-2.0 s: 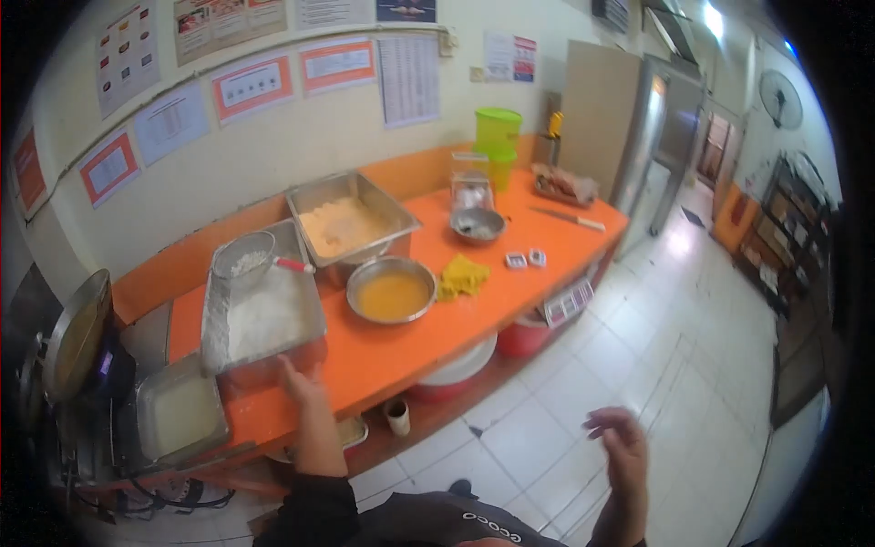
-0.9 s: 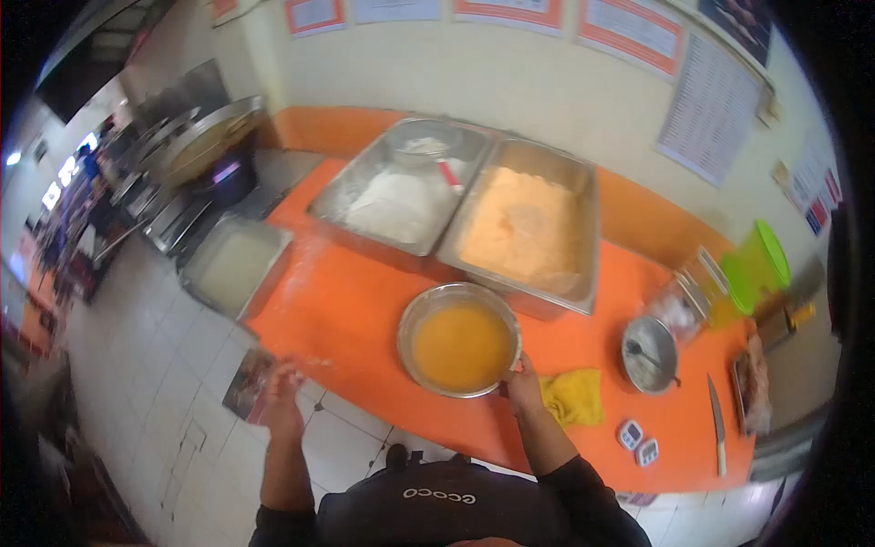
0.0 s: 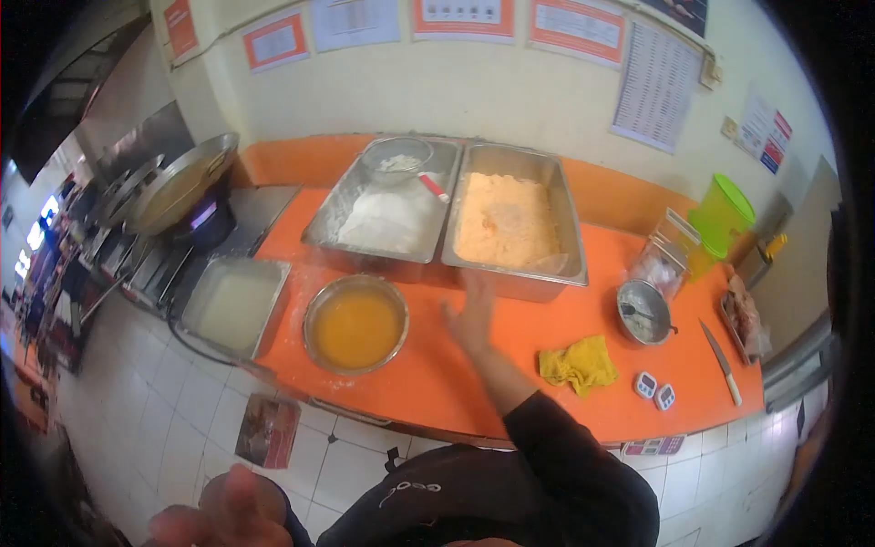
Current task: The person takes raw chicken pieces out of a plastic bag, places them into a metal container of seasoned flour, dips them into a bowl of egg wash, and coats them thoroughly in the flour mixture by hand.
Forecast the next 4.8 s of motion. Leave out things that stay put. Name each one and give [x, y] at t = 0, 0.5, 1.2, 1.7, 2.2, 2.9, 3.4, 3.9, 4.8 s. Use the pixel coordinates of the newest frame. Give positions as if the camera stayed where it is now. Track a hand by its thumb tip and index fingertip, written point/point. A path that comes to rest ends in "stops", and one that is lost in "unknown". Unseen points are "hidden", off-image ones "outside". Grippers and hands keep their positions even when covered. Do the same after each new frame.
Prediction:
steel pan of orange seasoned flour: [513, 222] [516, 273] [510, 314] stops
yellow cloth: [578, 365] [578, 365] [646, 369] [640, 360] stops
shallow steel tray: [738, 325] [738, 325] [738, 325] [738, 325] [738, 325] [740, 331] [726, 344] [698, 363] [693, 361]
clear plastic chicken bag: [745, 315] [745, 315] [745, 315] [745, 315] [745, 315] [745, 315] [745, 315] [745, 315] [691, 319]
raw chicken pieces: hidden hidden hidden hidden hidden [747, 318] [747, 318] [747, 318] [697, 341]
right hand: [445, 299]/[469, 270] [499, 362]/[509, 342] [630, 340]/[627, 335] [581, 262]/[576, 264] [693, 323]/[695, 320] [737, 347]/[739, 344] [735, 363]/[735, 360] [727, 371]/[726, 367] [737, 339]/[735, 339]

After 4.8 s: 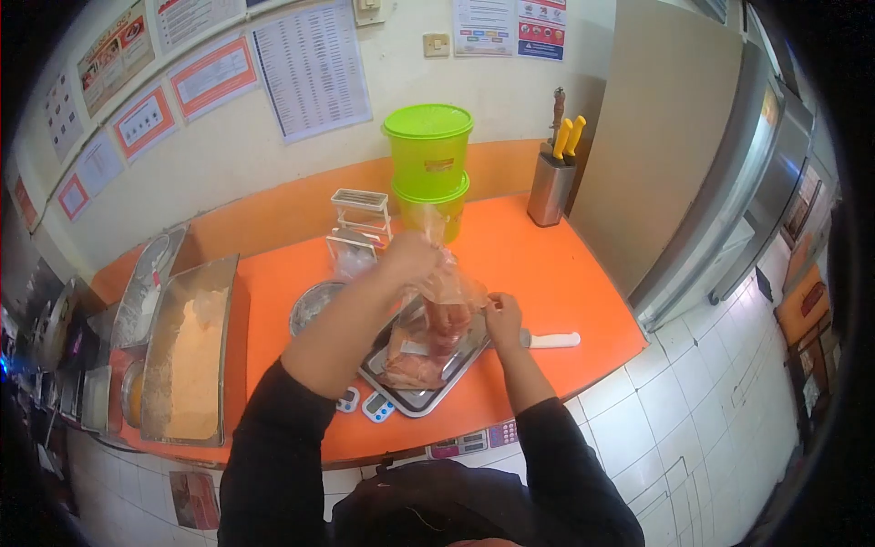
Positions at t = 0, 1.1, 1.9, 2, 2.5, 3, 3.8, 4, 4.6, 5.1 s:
clear plastic chicken bag: [440, 290] [190, 342] [176, 380] [172, 383] [183, 369] [119, 354] [116, 495] [136, 499] hidden hidden
raw chicken pieces: [446, 317] [182, 350] [176, 390] [177, 396] [174, 402] [181, 395] stops
left hand: [440, 254]/[432, 255] [137, 360]/[137, 353] [154, 356]/[150, 353] [156, 352]/[152, 348] [148, 340]/[148, 340] [64, 332]/[62, 331] [105, 490]/[105, 492] [129, 501]/[130, 502] [167, 505]/[162, 510] [83, 418]/[78, 416]
right hand: [488, 299]/[490, 299] [140, 324]/[153, 324] [93, 360]/[100, 364] [99, 360]/[106, 363] [104, 357]/[108, 362] [181, 416]/[179, 397] [129, 378]/[130, 366] [112, 369]/[113, 359] [100, 366]/[97, 359] [199, 311]/[207, 308]

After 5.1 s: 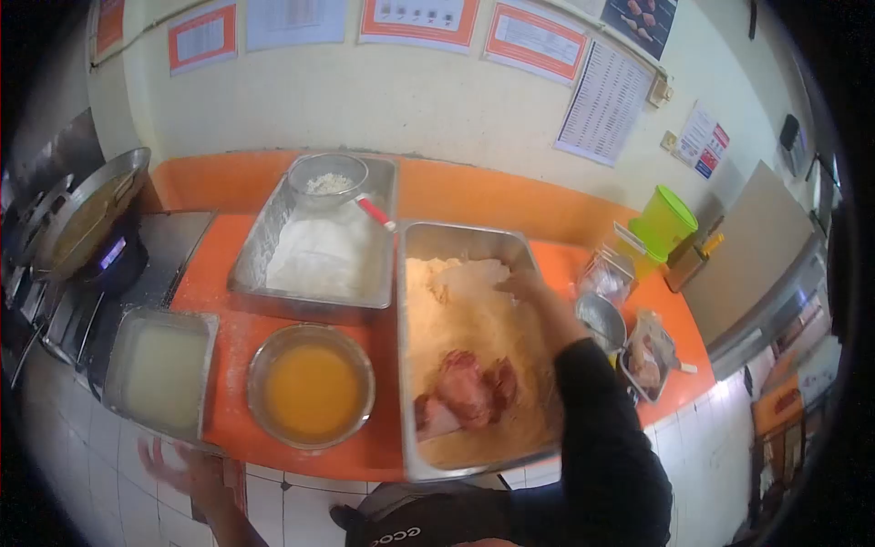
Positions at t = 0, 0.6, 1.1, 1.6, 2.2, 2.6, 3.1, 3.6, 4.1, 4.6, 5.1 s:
left hand: [183, 441]/[159, 434] [498, 295]/[487, 292] [502, 327]/[483, 326] [517, 317]/[512, 315] [558, 348]/[558, 333] [575, 357]/[580, 339] [522, 284]/[514, 281] [507, 268]/[497, 265] [502, 251]/[499, 247] [489, 292]/[488, 287] [503, 323]/[504, 316]
right hand: [500, 287]/[504, 285] [506, 278]/[502, 285] [509, 325]/[511, 314] [551, 325]/[549, 314] [530, 306]/[510, 325] [493, 339]/[492, 337] [516, 362]/[514, 352] [513, 355]/[510, 345] [524, 344]/[519, 339] [518, 326]/[512, 322] [524, 312]/[521, 309]

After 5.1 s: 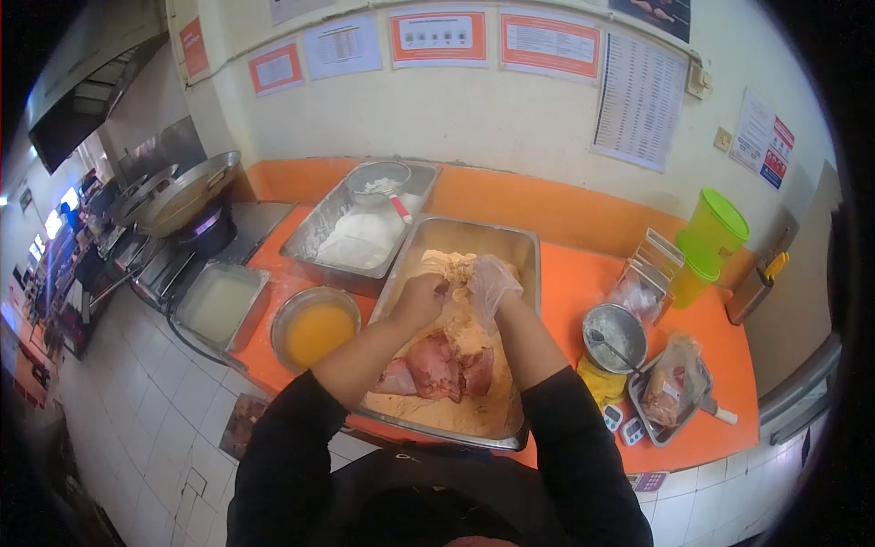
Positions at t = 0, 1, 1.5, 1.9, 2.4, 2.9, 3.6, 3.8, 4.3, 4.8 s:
left hand: [443, 294]/[447, 289] [457, 314]/[464, 319] [443, 290]/[459, 303] [432, 278]/[447, 294] [449, 302]/[462, 312] [457, 309]/[463, 301] [430, 297]/[421, 292] [433, 312]/[423, 293] [438, 312]/[438, 305] [411, 368]/[408, 360]
right hand: [470, 290]/[475, 289] [464, 321]/[465, 316] [470, 313]/[473, 309] [454, 325]/[454, 315] [443, 346]/[433, 333] [448, 344]/[438, 333] [485, 305]/[490, 300] [486, 303]/[492, 298] [457, 303]/[458, 295] [461, 349]/[461, 346]

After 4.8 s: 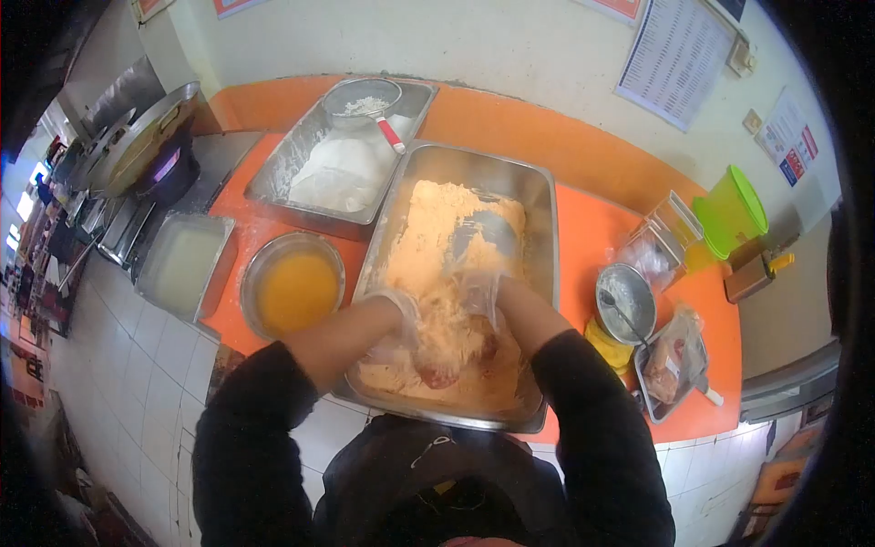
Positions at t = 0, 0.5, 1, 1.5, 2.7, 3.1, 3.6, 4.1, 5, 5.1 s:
raw chicken pieces: [440, 350] [448, 355] [454, 359] [454, 348] [451, 361] [449, 360] [448, 363] [459, 339] [453, 348] [449, 340]
left hand: [412, 345]/[407, 330] [431, 330]/[421, 317] [425, 364]/[417, 358] [429, 298]/[423, 291] [434, 275]/[439, 278] [422, 276]/[419, 273] [407, 238]/[405, 225] [401, 307]/[400, 288] [423, 318]/[411, 312] [406, 309]/[396, 302]
right hand: [468, 315]/[467, 310] [476, 308]/[479, 300] [491, 386]/[489, 377] [469, 271]/[472, 258] [449, 305]/[437, 293] [430, 308]/[424, 299] [401, 361]/[399, 349] [472, 292]/[466, 280] [442, 317]/[444, 304] [453, 329]/[455, 317]

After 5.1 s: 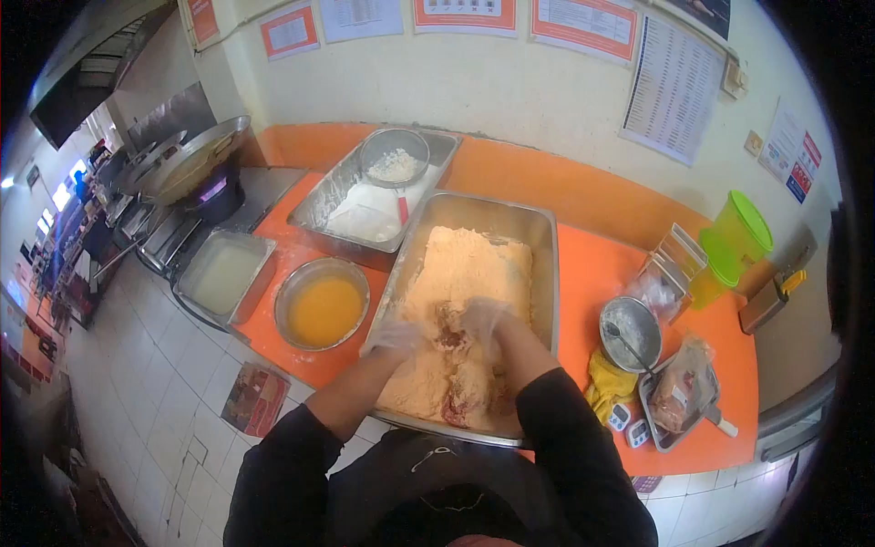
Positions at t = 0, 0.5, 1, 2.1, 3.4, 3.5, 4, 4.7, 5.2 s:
left hand: [420, 330]/[413, 325] [419, 326]/[429, 328] [413, 308]/[426, 308] [441, 317]/[421, 304] [417, 283]/[409, 281] [418, 290]/[406, 291] [427, 337]/[428, 333] stops
right hand: [458, 343]/[461, 335] [458, 308]/[450, 298] [441, 315]/[430, 312] [469, 335]/[468, 333] [449, 333]/[449, 328] [461, 328]/[457, 327] [463, 333]/[455, 330] [450, 344]/[450, 343] [434, 344]/[439, 330]

